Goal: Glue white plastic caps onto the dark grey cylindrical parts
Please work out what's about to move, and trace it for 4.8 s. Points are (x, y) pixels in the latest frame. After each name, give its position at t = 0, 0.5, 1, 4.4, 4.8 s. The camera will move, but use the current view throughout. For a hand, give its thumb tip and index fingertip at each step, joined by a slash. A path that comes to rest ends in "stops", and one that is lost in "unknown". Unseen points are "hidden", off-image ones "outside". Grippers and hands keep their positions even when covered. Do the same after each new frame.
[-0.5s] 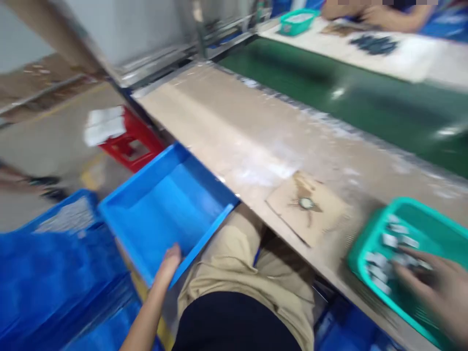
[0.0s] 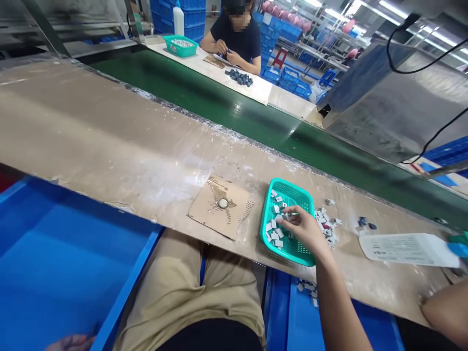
white plastic cap: (284, 213) (280, 200) (208, 203) (340, 184) (340, 184)
right hand: (280, 220)/(284, 215) (282, 202)/(279, 198) (225, 203)/(223, 201) (231, 204)/(228, 201) (223, 205)/(221, 204)

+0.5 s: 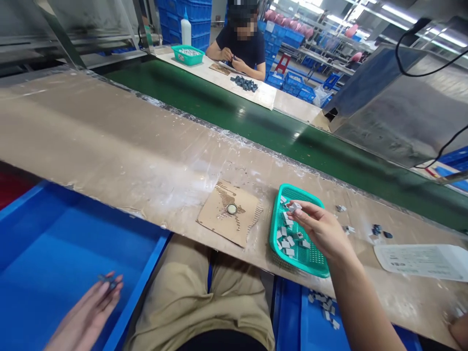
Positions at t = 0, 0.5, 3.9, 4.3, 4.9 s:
white plastic cap: (294, 207) (220, 210) (359, 191) stops
white plastic cap: hidden hidden (235, 207) (227, 210) (233, 233)
dark grey cylindrical part: hidden hidden hidden outside (200, 244)
right hand: (294, 209)/(289, 204) (235, 209)/(232, 207) (241, 210)/(237, 207) (233, 211)/(230, 210) (235, 232)/(237, 231)

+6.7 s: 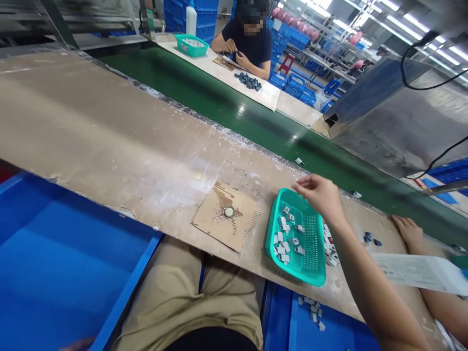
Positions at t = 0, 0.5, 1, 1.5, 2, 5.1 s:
white plastic cap: hidden (288, 210) (251, 212) (215, 220) (202, 240) (328, 189)
dark grey cylindrical part: hidden hidden (75, 344) (123, 293) (188, 259) hidden
right hand: (293, 185)/(296, 185) (284, 209)/(283, 206) (255, 210)/(253, 202) (230, 216)/(225, 204) (229, 228)/(229, 218) (266, 216)/(265, 206)

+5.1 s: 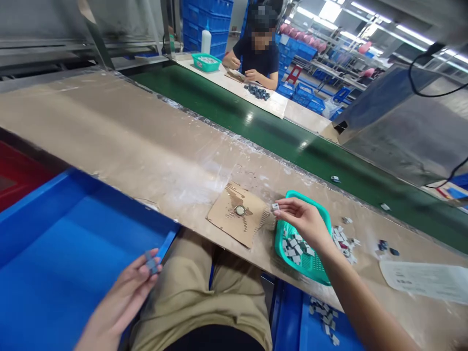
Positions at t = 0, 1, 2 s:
white plastic cap: (275, 208) (248, 215) (243, 242)
dark grey cylindrical part: (151, 262) (215, 236) (234, 238)
left hand: (155, 268)/(152, 254) (218, 237)/(220, 234) (239, 244)/(236, 241)
right hand: (275, 213)/(274, 204) (247, 215)/(247, 213) (242, 246)/(247, 239)

